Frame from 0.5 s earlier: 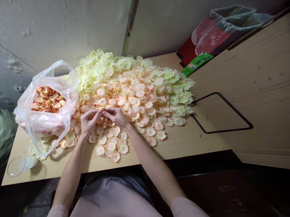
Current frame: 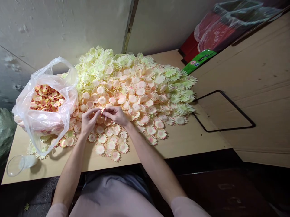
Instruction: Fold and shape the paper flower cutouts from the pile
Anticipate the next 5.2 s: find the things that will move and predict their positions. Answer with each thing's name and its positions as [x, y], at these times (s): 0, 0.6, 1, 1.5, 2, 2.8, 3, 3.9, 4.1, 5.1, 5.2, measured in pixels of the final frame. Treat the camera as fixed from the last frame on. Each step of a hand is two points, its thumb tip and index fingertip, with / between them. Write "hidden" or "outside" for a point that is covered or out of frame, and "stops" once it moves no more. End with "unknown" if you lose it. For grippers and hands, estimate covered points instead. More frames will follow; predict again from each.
small stack of peach paper flower cutouts: [102, 111] [101, 111] [102, 111] [102, 112] [106, 113] [115, 111] [106, 111] [104, 112] [104, 113] hidden hidden
left hand: [101, 112]/[101, 111] [101, 112]/[101, 111] [102, 113]/[102, 112] [101, 114]/[102, 112] [95, 109]/[96, 112] [83, 107]/[86, 111] [93, 108]/[88, 105] [103, 114]/[104, 114] [104, 115]/[105, 115] [93, 108]/[91, 109] [91, 108]/[91, 109]
right hand: [103, 114]/[102, 114] [103, 113]/[102, 116] [103, 114]/[103, 116] [104, 113]/[103, 117] [107, 114]/[107, 117] [117, 110]/[119, 112] [109, 110]/[110, 115] [106, 114]/[105, 118] [105, 114]/[105, 118] [116, 104]/[116, 116] [115, 107]/[115, 118]

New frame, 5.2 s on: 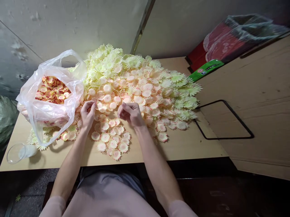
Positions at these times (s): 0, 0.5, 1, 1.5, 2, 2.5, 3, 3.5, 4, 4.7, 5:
stack of red-edged peach paper flower cutouts: hidden hidden [103, 105] [107, 108] [107, 108] [106, 107] [105, 107] [106, 107] [113, 101] [105, 105] [104, 106]
bunch of loose peach paper flower cutouts: [113, 141] [107, 123] hidden hidden hidden hidden hidden hidden hidden hidden hidden
left hand: [96, 103]/[96, 104] [91, 105]/[88, 96] [104, 110]/[97, 95] [106, 110]/[105, 104] [106, 111]/[104, 105] [105, 109]/[102, 105] [105, 108]/[104, 105] [104, 108]/[105, 106] [91, 102]/[91, 102] [104, 108]/[104, 106] [103, 107]/[103, 107]
right hand: [123, 104]/[120, 115] [109, 128]/[103, 116] [106, 106]/[105, 104] [109, 108]/[108, 106] [110, 108]/[109, 108] [108, 107]/[108, 107] [107, 108]/[107, 109] [107, 108]/[107, 109] [117, 101]/[117, 101] [107, 107]/[106, 108] [106, 108]/[106, 109]

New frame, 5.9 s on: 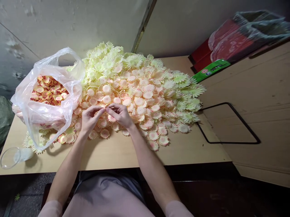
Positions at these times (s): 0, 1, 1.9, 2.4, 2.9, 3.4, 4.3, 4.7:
stack of red-edged peach paper flower cutouts: [105, 108] [104, 106] [105, 107] [106, 109] [106, 108] [116, 104] [105, 107] [105, 108]
left hand: [104, 111]/[104, 109] [100, 108]/[100, 107] [96, 106]/[96, 109] [101, 109]/[100, 110] [95, 106]/[96, 108] [103, 111]/[102, 110] [103, 110]/[103, 109] [106, 112]/[103, 111]
right hand: [105, 111]/[106, 112] [108, 109]/[109, 110] [110, 109]/[111, 110] [109, 109]/[109, 111] [111, 110]/[112, 112] [109, 107]/[114, 109] [106, 111]/[107, 106] [105, 113]/[107, 106]

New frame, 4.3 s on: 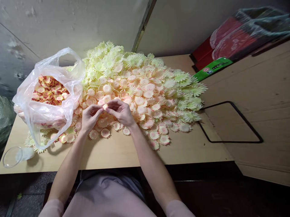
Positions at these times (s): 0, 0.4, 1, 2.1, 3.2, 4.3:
stack of red-edged peach paper flower cutouts: [105, 107] [105, 107] [103, 107] [104, 108] [104, 108] [112, 105]
left hand: [104, 110]/[103, 109] [106, 112]/[103, 110] [100, 108]/[99, 106] [103, 110]/[104, 110] [103, 110]/[104, 111] [89, 103]/[90, 106]
right hand: [106, 111]/[108, 105] [105, 112]/[107, 106] [106, 111]/[109, 104] [105, 112]/[106, 105] [105, 111]/[107, 105] [115, 105]/[118, 100]

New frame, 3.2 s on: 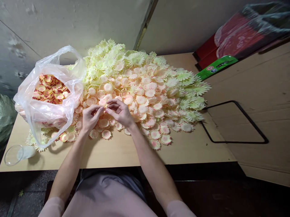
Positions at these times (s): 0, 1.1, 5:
stack of red-edged peach paper flower cutouts: [105, 107] [113, 104] [102, 105]
left hand: [104, 109]/[105, 110] [90, 102]/[91, 105] [100, 106]/[100, 104]
right hand: [106, 110]/[108, 104] [116, 104]/[119, 99] unknown

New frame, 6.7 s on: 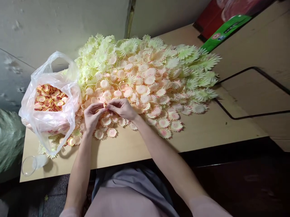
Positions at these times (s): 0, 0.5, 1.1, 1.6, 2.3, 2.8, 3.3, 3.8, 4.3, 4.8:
stack of red-edged peach paper flower cutouts: [106, 105] [105, 105] [105, 105] [106, 106] [106, 105] [107, 105] [107, 106] [106, 106] [114, 100] [107, 106]
left hand: [106, 110]/[103, 106] [105, 108]/[104, 105] [104, 108]/[106, 107] [104, 108]/[105, 108] [106, 109]/[106, 108] [106, 109]/[105, 108] [104, 108]/[105, 108] [104, 108]/[104, 108] [90, 104]/[90, 105] [107, 109]/[102, 105]
right hand: [107, 108]/[107, 109] [107, 108]/[107, 109] [107, 107]/[107, 108] [108, 108]/[108, 108] [108, 108]/[107, 107] [108, 108]/[108, 108] [107, 109]/[108, 108] [108, 109]/[109, 108] [117, 100]/[118, 100] [107, 111]/[108, 108]

